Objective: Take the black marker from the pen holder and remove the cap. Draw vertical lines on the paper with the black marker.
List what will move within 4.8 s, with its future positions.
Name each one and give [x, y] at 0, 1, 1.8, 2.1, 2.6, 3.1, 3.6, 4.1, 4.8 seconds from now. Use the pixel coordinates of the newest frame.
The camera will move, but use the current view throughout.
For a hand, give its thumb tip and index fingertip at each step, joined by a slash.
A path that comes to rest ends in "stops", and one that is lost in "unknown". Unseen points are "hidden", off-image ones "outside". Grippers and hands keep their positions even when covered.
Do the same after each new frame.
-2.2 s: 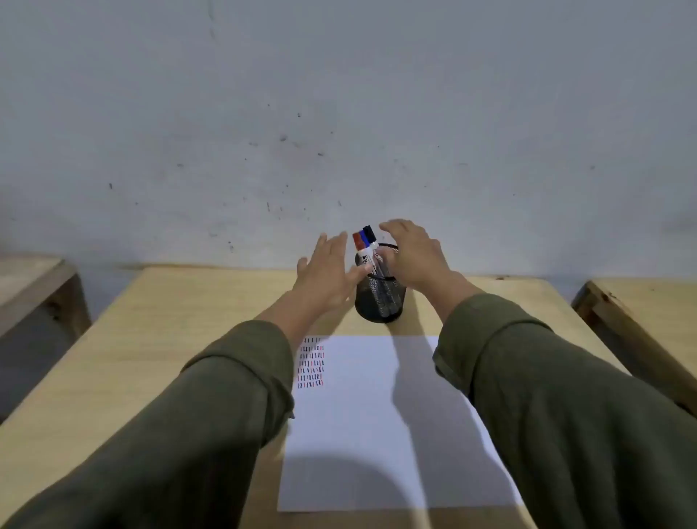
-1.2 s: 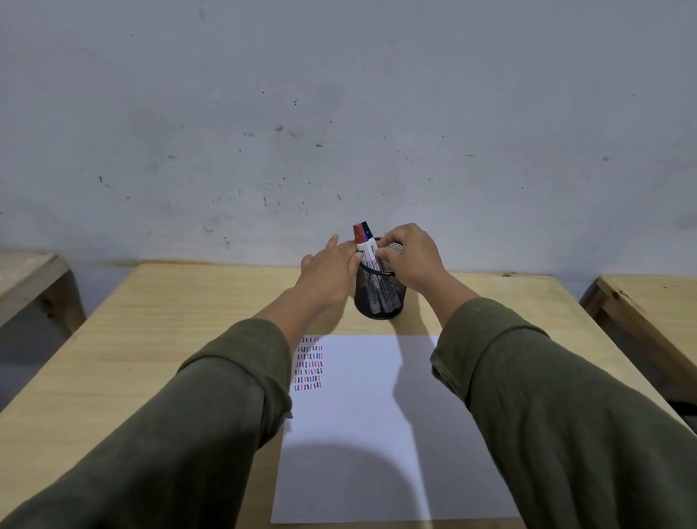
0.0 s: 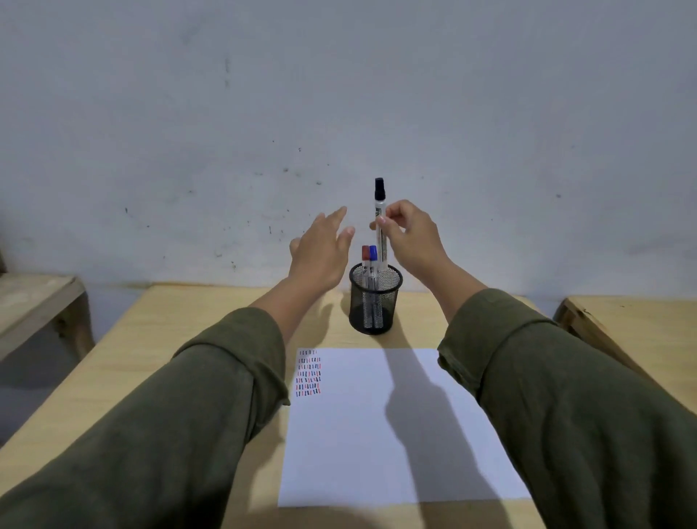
black marker: [381, 224] [406, 272] [370, 349] [355, 376] [341, 393] [340, 394] [341, 392] [348, 387] [376, 326]
black marker cap: [380, 189] [331, 267] [270, 370] [276, 385] [276, 388] [276, 388] [276, 388] [275, 386] [296, 317]
left hand: [347, 226]/[342, 205] [336, 265]/[343, 262] [277, 373]/[273, 368] [287, 388]/[277, 382] [295, 414]/[262, 371] [294, 415]/[261, 369] [295, 416]/[259, 369] [280, 389]/[281, 361] [287, 320]/[293, 309]
right hand: [379, 217]/[380, 220] [381, 255]/[374, 260] [349, 335]/[341, 334] [327, 367]/[329, 369] [315, 391]/[312, 392] [313, 393]/[308, 393] [312, 394]/[311, 395] [320, 378]/[320, 379] [339, 317]/[340, 319]

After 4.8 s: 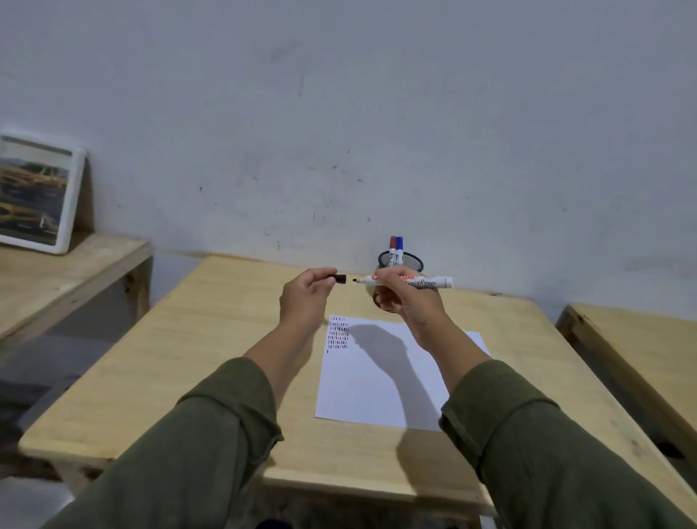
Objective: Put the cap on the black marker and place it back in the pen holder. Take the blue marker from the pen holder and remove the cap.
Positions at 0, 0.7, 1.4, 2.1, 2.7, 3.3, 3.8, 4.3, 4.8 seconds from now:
black marker: [405, 281] [416, 267] [411, 256] [413, 263] [419, 235] [406, 264] [401, 270] stops
black marker cap: [339, 278] [363, 267] [364, 259] [396, 226] [426, 207] [407, 241] [400, 241] stops
blue marker: [399, 260] [399, 260] [399, 260] [399, 260] [399, 260] [399, 260] [399, 260] [406, 264] [424, 220]
blue marker cap: [400, 243] [400, 243] [400, 243] [400, 243] [400, 243] [400, 243] [400, 243] [405, 243] [415, 193]
left hand: [331, 280]/[337, 271] [354, 262]/[362, 262] [359, 257]/[368, 252] [391, 224]/[394, 215] [400, 263]/[386, 243] [400, 265]/[385, 246] [400, 266]/[385, 246] [401, 265]/[383, 245] [414, 189]/[414, 177]
right hand: [375, 277]/[376, 278] [383, 262]/[384, 264] [390, 256]/[382, 251] [406, 250]/[400, 237] [416, 227]/[425, 196] [405, 254]/[404, 233] [401, 250]/[396, 234] [403, 253]/[408, 231] [417, 204]/[433, 176]

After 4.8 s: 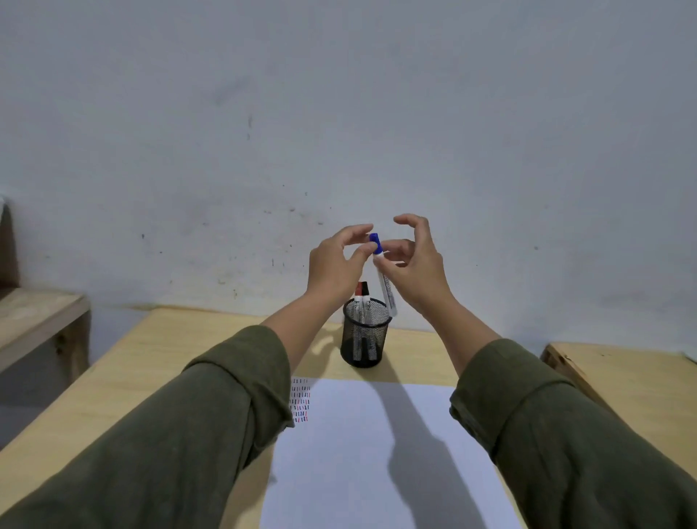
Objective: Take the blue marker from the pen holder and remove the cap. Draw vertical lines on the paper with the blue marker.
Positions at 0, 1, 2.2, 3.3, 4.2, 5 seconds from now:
blue marker: [384, 276] [392, 299] [371, 365] [339, 398] [336, 405] [342, 402]
blue marker cap: [375, 243] [332, 301] [252, 385] [263, 415] stops
left hand: [373, 240]/[373, 226] [340, 305]/[343, 298] [261, 379]/[257, 384] [286, 437]/[263, 415] [285, 435]/[260, 402] [277, 420]/[269, 388]
right hand: [377, 256]/[393, 224] [371, 294]/[369, 294] [347, 367]/[345, 360] [311, 397]/[306, 402] [306, 409]/[301, 416] [316, 406]/[310, 406]

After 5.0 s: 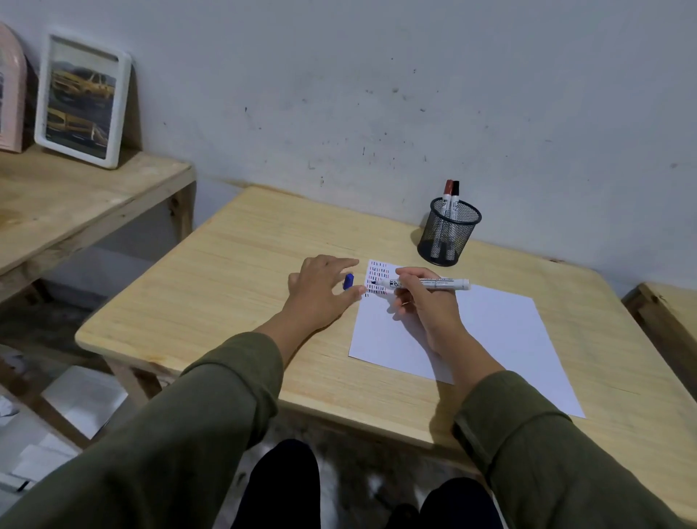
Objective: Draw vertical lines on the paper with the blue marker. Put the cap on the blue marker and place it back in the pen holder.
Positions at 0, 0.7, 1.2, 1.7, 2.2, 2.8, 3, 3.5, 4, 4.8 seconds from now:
blue marker: [423, 284] [505, 221] [524, 205] [539, 194] [513, 197] [469, 204] [481, 188] [479, 160] [467, 198] [463, 212]
blue marker cap: [347, 281] [406, 213] [437, 202] [452, 201] [436, 198] [447, 164] [471, 152] [488, 136] [470, 174] [465, 190]
left hand: [364, 285]/[357, 260] [394, 211]/[405, 201] [424, 201]/[435, 194] [442, 199]/[450, 197] [427, 200]/[440, 193] [442, 168]/[440, 151] [388, 228]/[385, 217] [363, 254]/[359, 245] stops
right hand: [400, 280]/[395, 278] [463, 220]/[457, 214] [474, 203]/[465, 199] [484, 193]/[479, 196] [475, 195]/[465, 194] [451, 212]/[452, 198] [466, 196]/[474, 171] [473, 173]/[506, 117] [469, 208]/[469, 166] [452, 204]/[459, 172]

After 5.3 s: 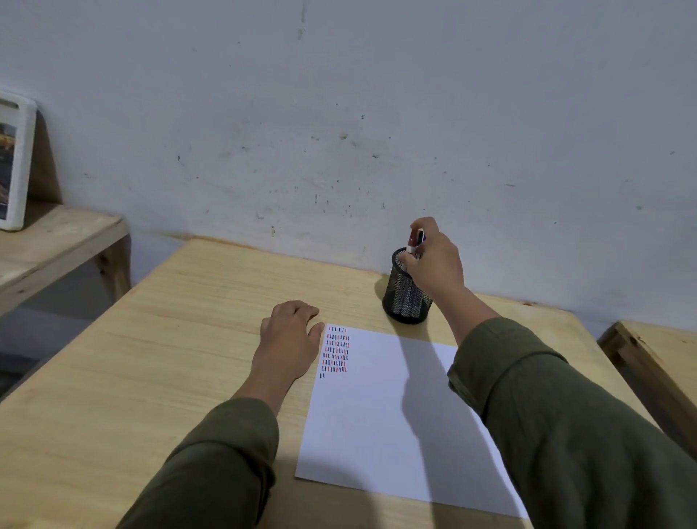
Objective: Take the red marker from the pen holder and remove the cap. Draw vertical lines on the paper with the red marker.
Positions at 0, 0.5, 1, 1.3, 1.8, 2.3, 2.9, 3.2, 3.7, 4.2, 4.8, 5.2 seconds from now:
red marker: [408, 267] [429, 214] [395, 334] [401, 298] [460, 296] [452, 309] [411, 354] [396, 358] [382, 363] stops
red marker cap: [414, 237] [447, 170] [387, 234] [344, 278] [391, 291] [345, 302] [298, 354] [303, 366] stops
left hand: [318, 318]/[314, 304] [316, 311]/[316, 299] [378, 267]/[389, 257] [350, 264]/[353, 257] [394, 295]/[396, 285] [335, 287]/[351, 299] [316, 355]/[310, 358] [325, 374]/[307, 372] [327, 391]/[307, 373] stops
right hand: [406, 253]/[411, 229] [439, 196]/[473, 154] [374, 308]/[385, 275] [396, 306]/[406, 295] [420, 274]/[406, 285] [411, 297]/[402, 297] [370, 343]/[360, 344] [349, 360]/[353, 357] [344, 372]/[343, 373] [344, 373]/[341, 370] stops

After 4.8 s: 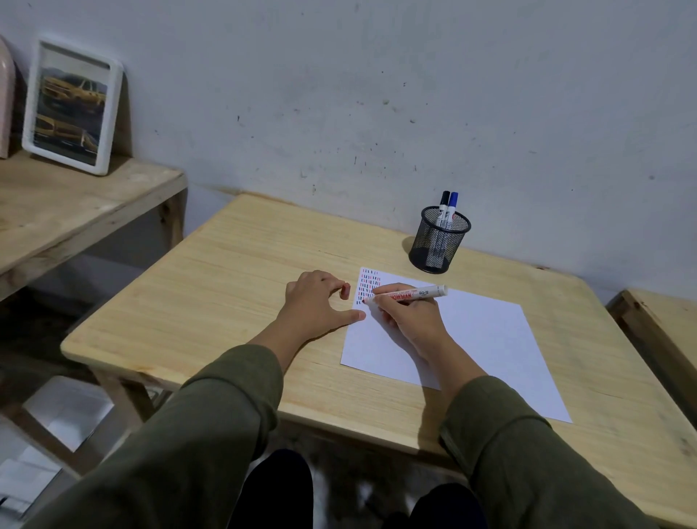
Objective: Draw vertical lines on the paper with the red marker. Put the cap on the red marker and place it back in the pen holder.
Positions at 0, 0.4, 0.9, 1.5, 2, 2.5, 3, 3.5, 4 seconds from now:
red marker: [407, 296] [408, 295] [423, 291] [463, 243] [476, 229] [482, 232] [449, 224] [478, 201] [468, 191]
red marker cap: [345, 291] [345, 292] [343, 290] [393, 234] [418, 226] [425, 225] [421, 182] [488, 160] [481, 160]
left hand: [363, 311]/[347, 297] [363, 312]/[347, 298] [347, 291]/[354, 286] [382, 231]/[391, 222] [414, 214]/[426, 222] [425, 222]/[436, 219] [418, 187]/[430, 174] [437, 189]/[436, 167] [444, 217]/[430, 197]
right hand: [377, 296]/[374, 293] [378, 299]/[373, 296] [391, 282]/[386, 283] [425, 232]/[426, 237] [441, 220]/[442, 227] [446, 220]/[448, 229] [459, 207]/[442, 208] [468, 193]/[488, 142] [467, 179]/[484, 145]

